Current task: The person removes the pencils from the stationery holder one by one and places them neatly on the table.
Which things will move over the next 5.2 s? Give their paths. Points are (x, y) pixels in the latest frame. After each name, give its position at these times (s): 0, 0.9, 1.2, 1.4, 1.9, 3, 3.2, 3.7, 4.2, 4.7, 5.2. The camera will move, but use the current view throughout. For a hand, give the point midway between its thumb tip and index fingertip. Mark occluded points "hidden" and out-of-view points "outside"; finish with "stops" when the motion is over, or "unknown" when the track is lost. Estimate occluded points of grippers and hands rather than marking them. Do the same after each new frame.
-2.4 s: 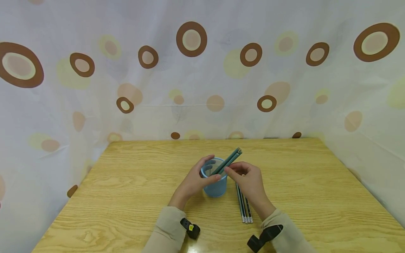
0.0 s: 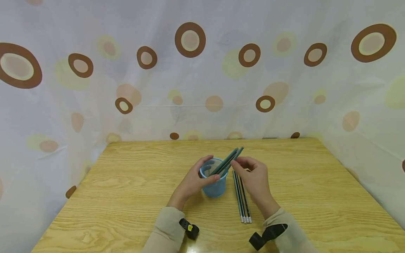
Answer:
green pencil: (228, 164) (235, 159) (240, 156) (243, 154) (247, 153) (251, 159) (250, 160) (251, 164) (251, 169) (250, 176) (251, 180)
right hand: (235, 159) (242, 154) (246, 152) (248, 151) (253, 148) (255, 148) (254, 149) (253, 153) (253, 157) (252, 161) (251, 165)

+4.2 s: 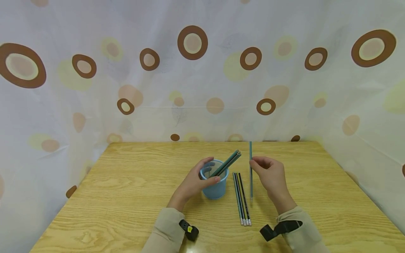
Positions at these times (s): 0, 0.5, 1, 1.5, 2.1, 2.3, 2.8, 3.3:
green pencil: (251, 171) (251, 178) (251, 182) (249, 187) (249, 194) (248, 195) (248, 196) hidden
right hand: (253, 159) (253, 163) (252, 167) (250, 171) (249, 179) (249, 180) (249, 182) unknown

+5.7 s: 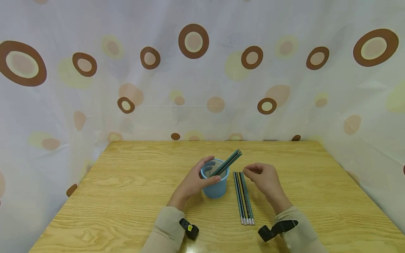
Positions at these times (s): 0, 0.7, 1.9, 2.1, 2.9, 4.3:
right hand: (247, 167) (243, 164) (233, 167) stops

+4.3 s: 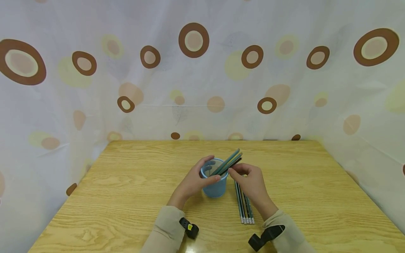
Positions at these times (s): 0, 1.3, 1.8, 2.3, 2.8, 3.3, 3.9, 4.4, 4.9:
black pencil: (226, 169) (237, 161) (242, 157) (248, 156) (251, 155) (252, 158) (255, 160) (255, 163) (256, 167)
right hand: (232, 168) (244, 156) (250, 153) (255, 151) (258, 150) (257, 149) (258, 150) (258, 152) (258, 154)

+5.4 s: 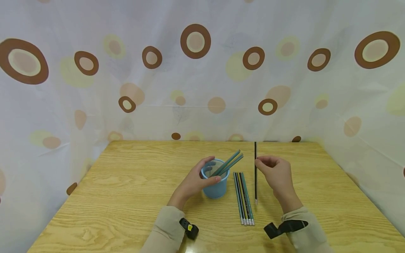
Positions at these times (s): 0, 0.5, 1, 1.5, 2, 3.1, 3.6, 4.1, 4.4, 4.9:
black pencil: (256, 172) (255, 180) (253, 187) (253, 190) (252, 193) (251, 196) stops
right hand: (258, 158) (256, 164) (255, 170) (254, 174) (253, 178) (251, 182) (251, 183) (251, 184) (251, 183) (252, 180)

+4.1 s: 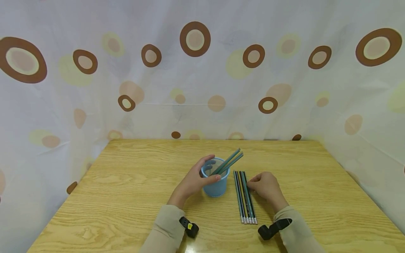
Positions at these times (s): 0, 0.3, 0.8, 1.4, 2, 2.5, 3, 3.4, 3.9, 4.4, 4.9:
right hand: (251, 182) (251, 182) (252, 178) (253, 172) (253, 164) (250, 161) (245, 161) (241, 162) (236, 164) (233, 165) (232, 166)

